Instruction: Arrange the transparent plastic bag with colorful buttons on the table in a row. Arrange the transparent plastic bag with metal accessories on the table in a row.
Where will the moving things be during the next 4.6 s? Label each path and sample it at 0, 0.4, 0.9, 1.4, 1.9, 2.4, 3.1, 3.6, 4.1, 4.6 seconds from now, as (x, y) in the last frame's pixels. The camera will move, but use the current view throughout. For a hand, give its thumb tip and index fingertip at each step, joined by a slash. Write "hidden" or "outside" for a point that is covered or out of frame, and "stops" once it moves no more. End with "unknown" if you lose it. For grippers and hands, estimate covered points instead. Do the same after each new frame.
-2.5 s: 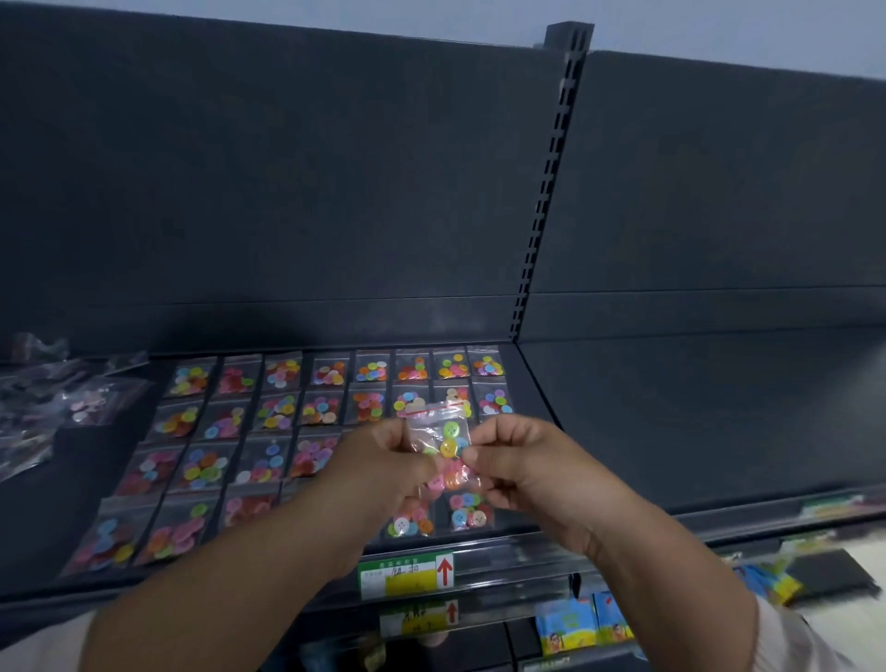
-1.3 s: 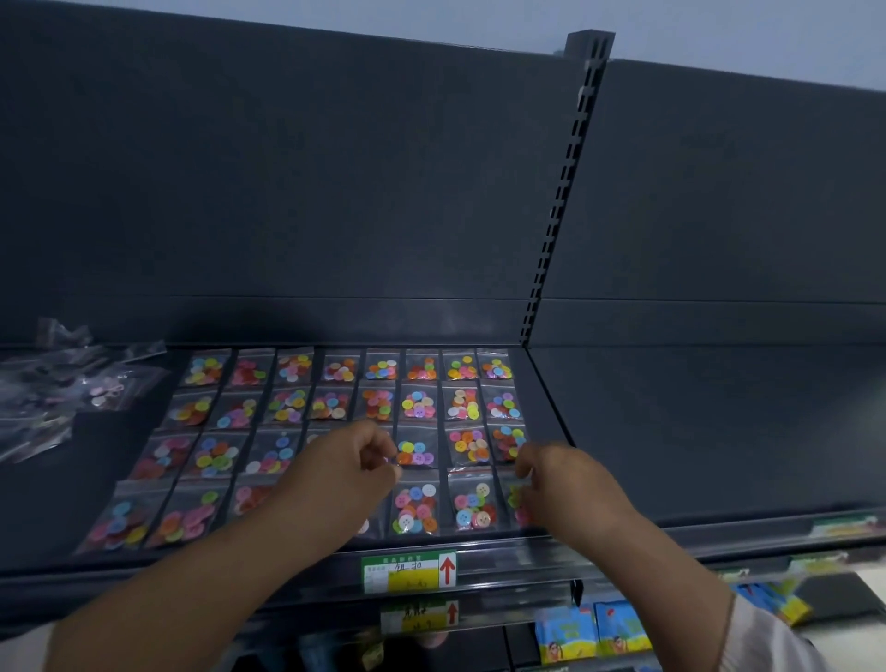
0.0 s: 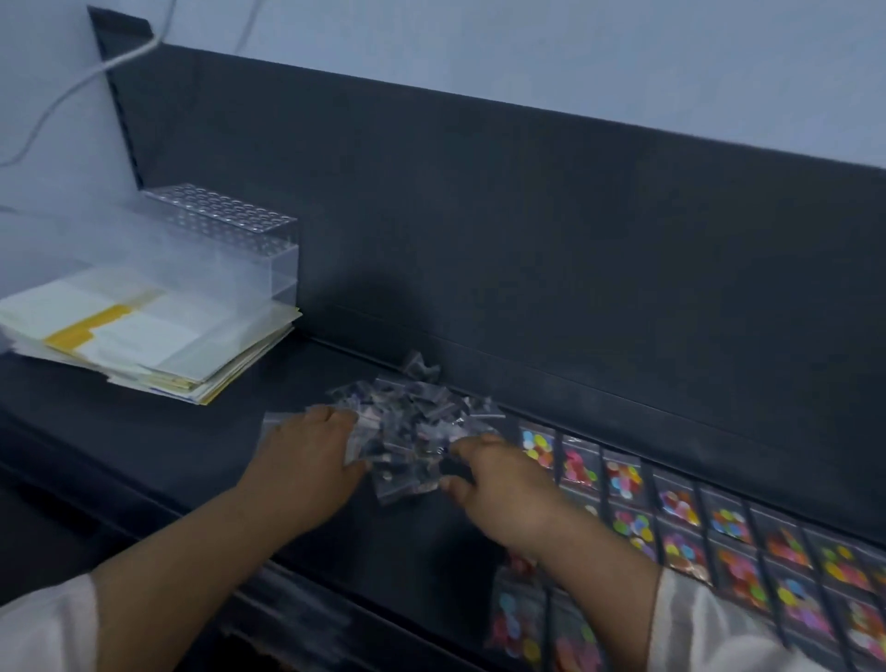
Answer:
clear bag of metal accessories: hidden (361, 426) (364, 420) (386, 388) (614, 604) outside outside outside outside outside
clear bag of metal accessories: hidden (398, 488) (410, 469) (443, 438) (642, 606) outside outside outside outside outside
left hand: (374, 449)/(361, 404) (366, 440)/(353, 414) (355, 413)/(340, 418) (385, 371)/(384, 371) (653, 595)/(671, 605) outside outside outside outside outside
right hand: (441, 473)/(447, 446) (377, 469)/(410, 454) (404, 446)/(404, 452) (445, 415)/(439, 416) (684, 619)/(703, 643) outside outside outside outside outside

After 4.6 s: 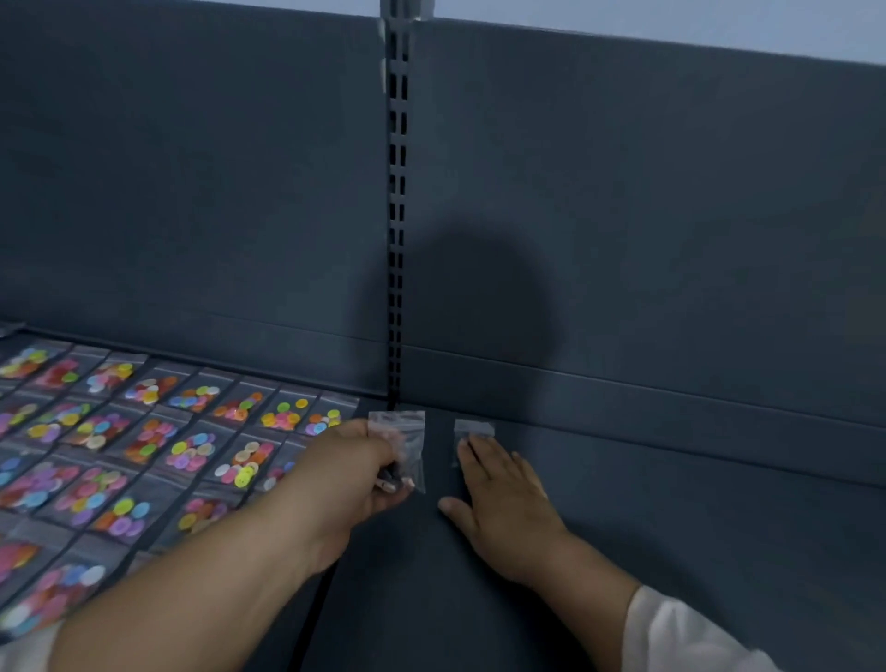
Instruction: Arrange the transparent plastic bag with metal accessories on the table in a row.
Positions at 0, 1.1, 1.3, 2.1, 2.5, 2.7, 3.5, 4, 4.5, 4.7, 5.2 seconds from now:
clear bag of metal accessories: (397, 448) (475, 433) (479, 431) (480, 439) stops
clear bag of metal accessories: (473, 436) (525, 442) (530, 440) (532, 454) stops
left hand: (404, 454)/(413, 438) (512, 490)/(497, 427) (512, 493)/(500, 426) (421, 466)/(404, 396) (148, 511)/(135, 425) outside outside outside outside outside outside
right hand: (443, 488)/(463, 428) (508, 487)/(519, 433) (526, 493)/(522, 433) (434, 462)/(436, 408) (196, 502)/(206, 438) outside outside outside outside outside outside

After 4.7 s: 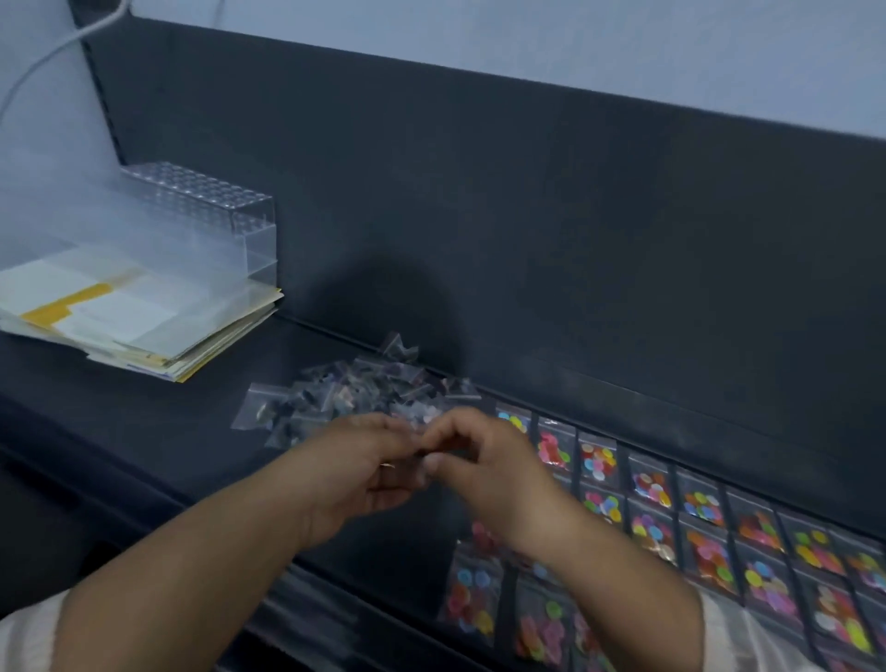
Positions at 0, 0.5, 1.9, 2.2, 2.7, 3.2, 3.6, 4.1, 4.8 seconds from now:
clear bag of metal accessories with yellow piece: hidden (377, 436) outside hidden hidden outside outside outside outside
clear bag of metal accessories: hidden (407, 383) outside hidden hidden outside outside outside outside
left hand: (427, 439)/(434, 440) (376, 402)/(381, 393) outside unknown
right hand: (423, 461)/(419, 454) (392, 398)/(401, 396) outside unknown

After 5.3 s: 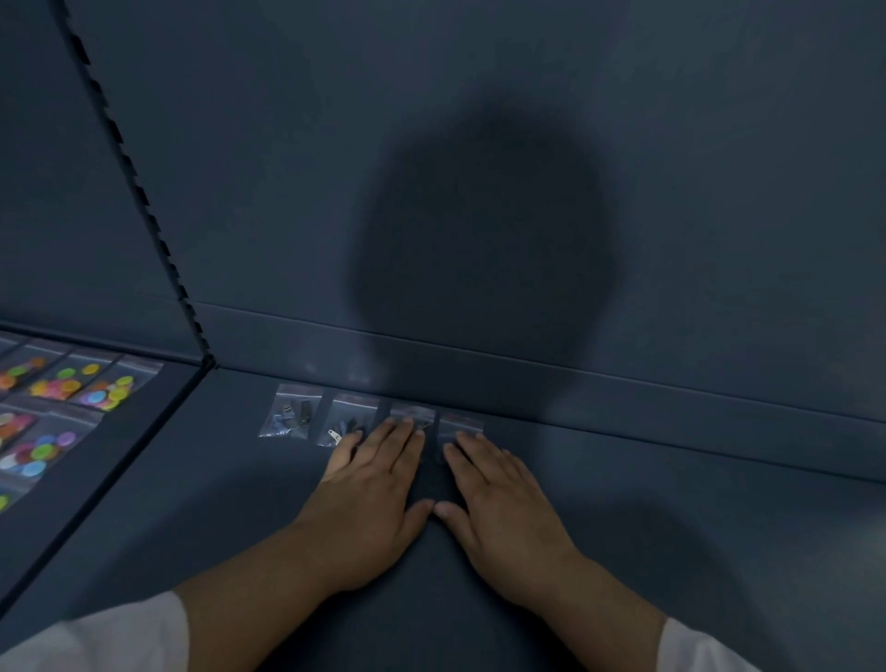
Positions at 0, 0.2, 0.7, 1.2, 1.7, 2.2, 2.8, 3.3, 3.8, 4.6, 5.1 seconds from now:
clear bag of metal accessories: (291, 413) (291, 413) (291, 413) (307, 393) (302, 406) stops
left hand: (430, 499)/(409, 447) (435, 492)/(421, 415) (413, 485)/(395, 417) (356, 448)/(319, 386) (389, 472)/(371, 411) (400, 490)/(382, 434) (420, 501)/(403, 452) (411, 505)/(399, 442) (229, 550)/(233, 470) unknown
right hand: (441, 505)/(442, 432) (440, 506)/(443, 431) (427, 503)/(442, 425) (420, 501)/(433, 426) (417, 500)/(434, 424) (420, 502)/(437, 424) (429, 504)/(444, 429) (420, 494)/(444, 436) (306, 531)/(334, 471) unknown

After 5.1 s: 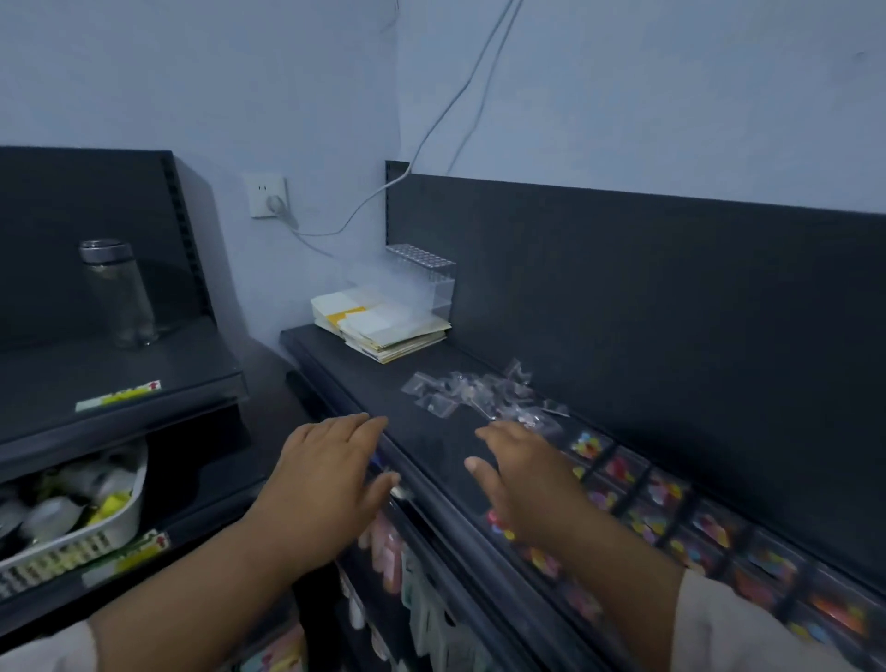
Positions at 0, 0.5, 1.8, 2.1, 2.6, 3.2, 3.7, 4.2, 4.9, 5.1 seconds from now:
clear bag of metal accessories: (418, 385) (418, 385) (431, 367) (491, 411) outside hidden hidden hidden hidden hidden
clear bag of metal accessories: (439, 403) (439, 403) (448, 382) (513, 441) outside hidden hidden hidden hidden hidden
left hand: (402, 467)/(388, 408) (406, 381)/(394, 365) (425, 368)/(421, 363) (484, 417)/(491, 408) outside unknown
right hand: (469, 455)/(478, 426) (435, 405)/(444, 404) (458, 386)/(461, 381) (518, 438)/(521, 434) outside unknown

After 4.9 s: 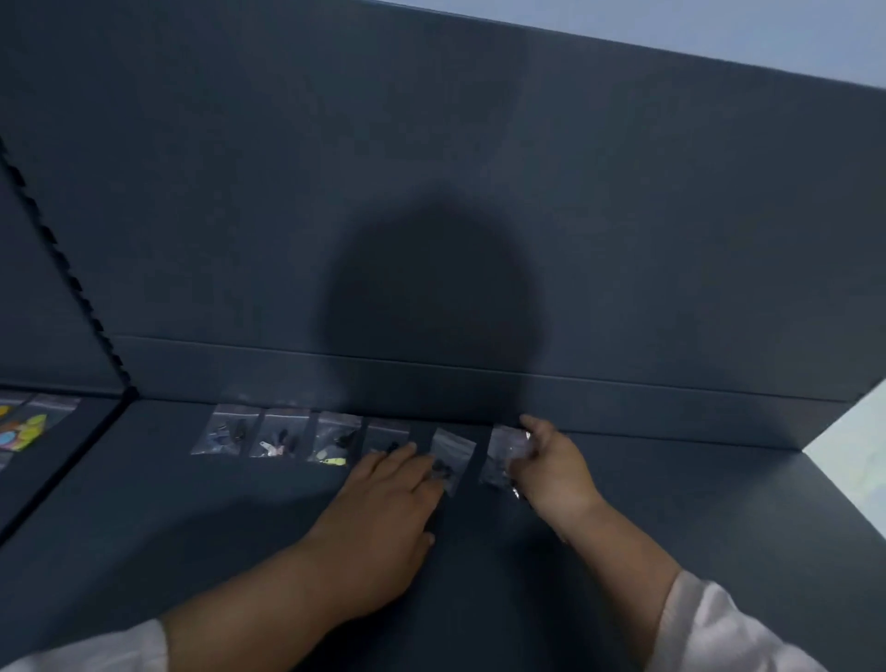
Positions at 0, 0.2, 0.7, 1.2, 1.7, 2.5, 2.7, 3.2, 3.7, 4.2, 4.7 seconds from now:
clear bag of metal accessories: (447, 460) (450, 452) (449, 441) (443, 439) (444, 439) (430, 459) (430, 459) hidden hidden hidden hidden
clear bag of metal accessories: (505, 457) (504, 458) (494, 447) (495, 443) (492, 442) (480, 463) (480, 463) hidden hidden hidden hidden
left hand: (438, 539)/(449, 469) (474, 534)/(467, 451) (488, 532)/(471, 449) (485, 533)/(461, 446) (483, 529)/(463, 440) (173, 631)/(158, 567) outside unknown
right hand: (515, 460)/(516, 420) (511, 463)/(515, 409) (484, 517)/(477, 489) (494, 504)/(473, 443) (482, 501)/(475, 452) (234, 585)/(251, 551) outside/(13, 607) unknown

